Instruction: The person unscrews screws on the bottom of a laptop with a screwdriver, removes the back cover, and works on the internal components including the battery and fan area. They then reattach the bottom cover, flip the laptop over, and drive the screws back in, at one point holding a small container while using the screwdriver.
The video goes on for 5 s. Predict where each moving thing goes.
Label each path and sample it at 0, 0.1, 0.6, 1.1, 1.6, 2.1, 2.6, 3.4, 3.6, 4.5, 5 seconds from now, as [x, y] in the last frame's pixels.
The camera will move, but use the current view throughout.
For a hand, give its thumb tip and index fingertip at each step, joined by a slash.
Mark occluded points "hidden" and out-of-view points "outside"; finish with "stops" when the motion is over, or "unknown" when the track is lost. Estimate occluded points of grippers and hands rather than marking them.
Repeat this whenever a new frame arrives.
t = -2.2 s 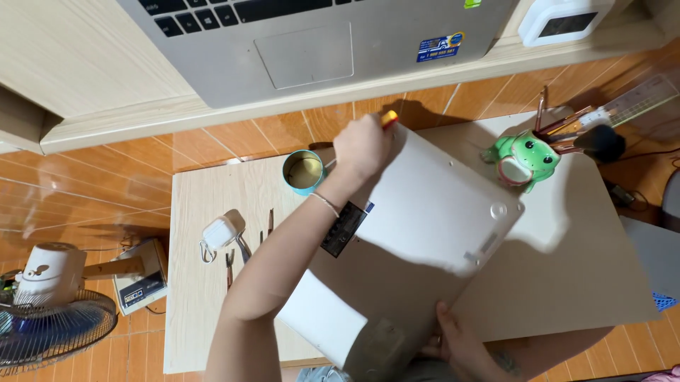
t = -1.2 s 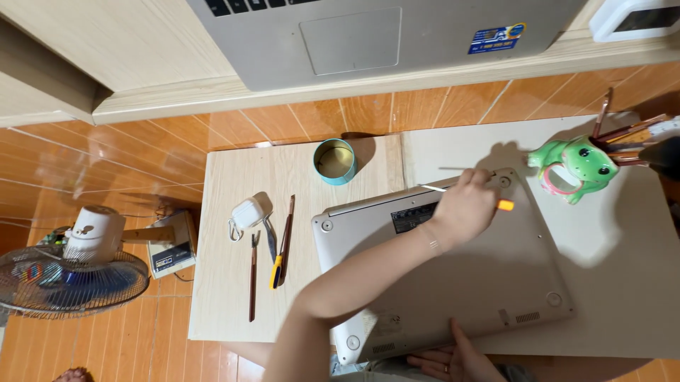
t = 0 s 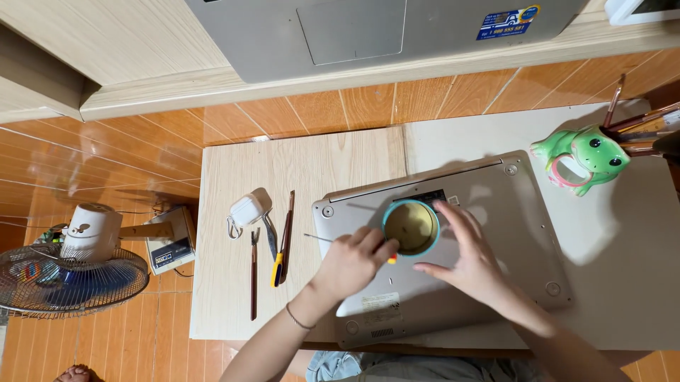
yellow and red screwdriver: [372, 254] [374, 262] [311, 299] [391, 268] [390, 265] [353, 253] [300, 244] [284, 243] stops
small teal tin: [410, 228] [414, 235] [428, 220] [425, 223] [424, 223] [449, 185] [417, 136] stops
tiny black screw: hidden hidden hidden hidden hidden [417, 226] [355, 210] [324, 209] stops
left hand: [378, 255]/[390, 242] [380, 263]/[393, 249] [316, 300]/[328, 267] [401, 275]/[396, 260] [399, 270]/[394, 256] [349, 251]/[356, 246] [289, 243]/[302, 238] [274, 239]/[287, 236] stops
right hand: [419, 267]/[436, 209] [410, 266]/[423, 199] [416, 241]/[440, 201] [415, 243]/[437, 205] [414, 245]/[436, 205] [432, 210]/[466, 158] [410, 160]/[438, 112] [347, 204]/[346, 188] stops

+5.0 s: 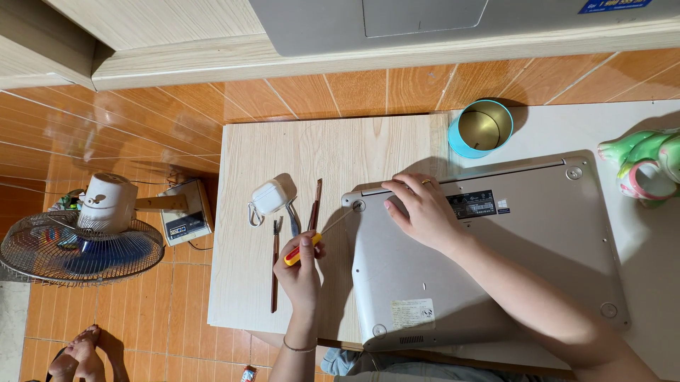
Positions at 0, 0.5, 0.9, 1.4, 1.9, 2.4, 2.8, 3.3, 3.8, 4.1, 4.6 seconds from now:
yellow and red screwdriver: [313, 241] [322, 241] [335, 233] [340, 213] hidden hidden hidden hidden hidden hidden hidden
left hand: [306, 238]/[315, 234] [323, 237]/[323, 232] [344, 230]/[337, 222] [354, 214]/[340, 221] [359, 215]/[350, 214] [356, 205]/[363, 194] [369, 209]/[387, 183] [358, 198]/[353, 196] [368, 201]/[361, 192] [365, 203]/[383, 190] [369, 208]/[388, 186]

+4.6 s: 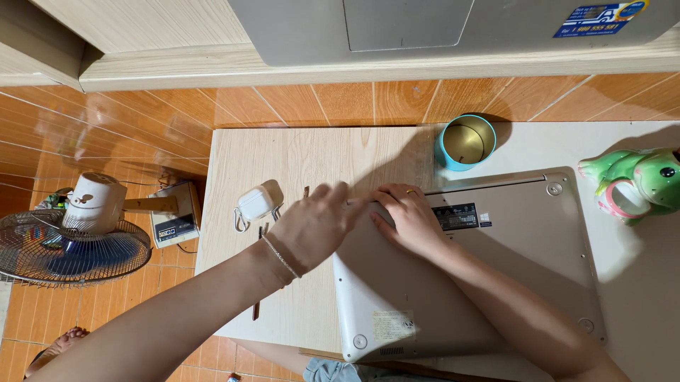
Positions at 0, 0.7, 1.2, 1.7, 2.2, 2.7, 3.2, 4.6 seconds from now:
yellow and red screwdriver: hidden hidden hidden hidden hidden hidden [279, 232] [389, 317]
small teal tin: [465, 142] [465, 142] [465, 142] [465, 142] [465, 142] [465, 142] [465, 142] [471, 239]
left hand: [351, 218]/[370, 196] [339, 209]/[323, 216] [329, 219]/[324, 215] [316, 229]/[315, 229] [326, 210]/[335, 203] [333, 239]/[336, 233] [281, 235]/[274, 223] [395, 335]/[383, 304]
right hand: [374, 216]/[373, 196] [373, 214]/[372, 194] [372, 217]/[370, 196] [372, 217]/[368, 197] [363, 226]/[348, 214] [365, 230]/[352, 213] [364, 234]/[348, 218] [455, 267]/[484, 223]

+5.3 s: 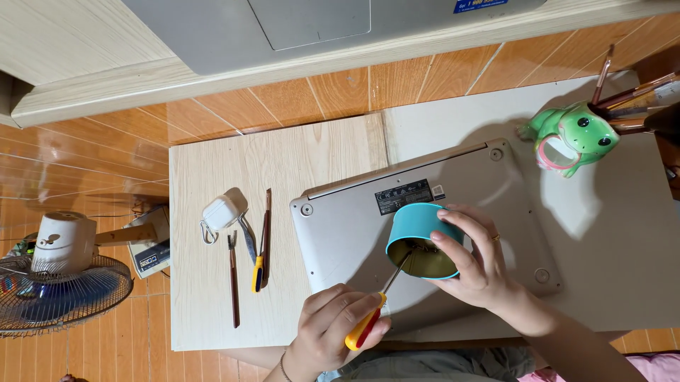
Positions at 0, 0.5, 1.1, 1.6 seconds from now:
yellow and red screwdriver: [374, 307] [374, 306] [321, 303] [299, 298]
small teal tin: [425, 242] [421, 247] [417, 182] [397, 127]
tiny black screw: hidden hidden [399, 264] [377, 258]
left hand: [391, 322]/[373, 300] [391, 321]/[373, 298] [311, 307]/[316, 291] [284, 300]/[292, 288]
right hand: [417, 260]/[433, 235] [416, 265]/[429, 241] [408, 215]/[430, 150] [395, 160]/[421, 95]

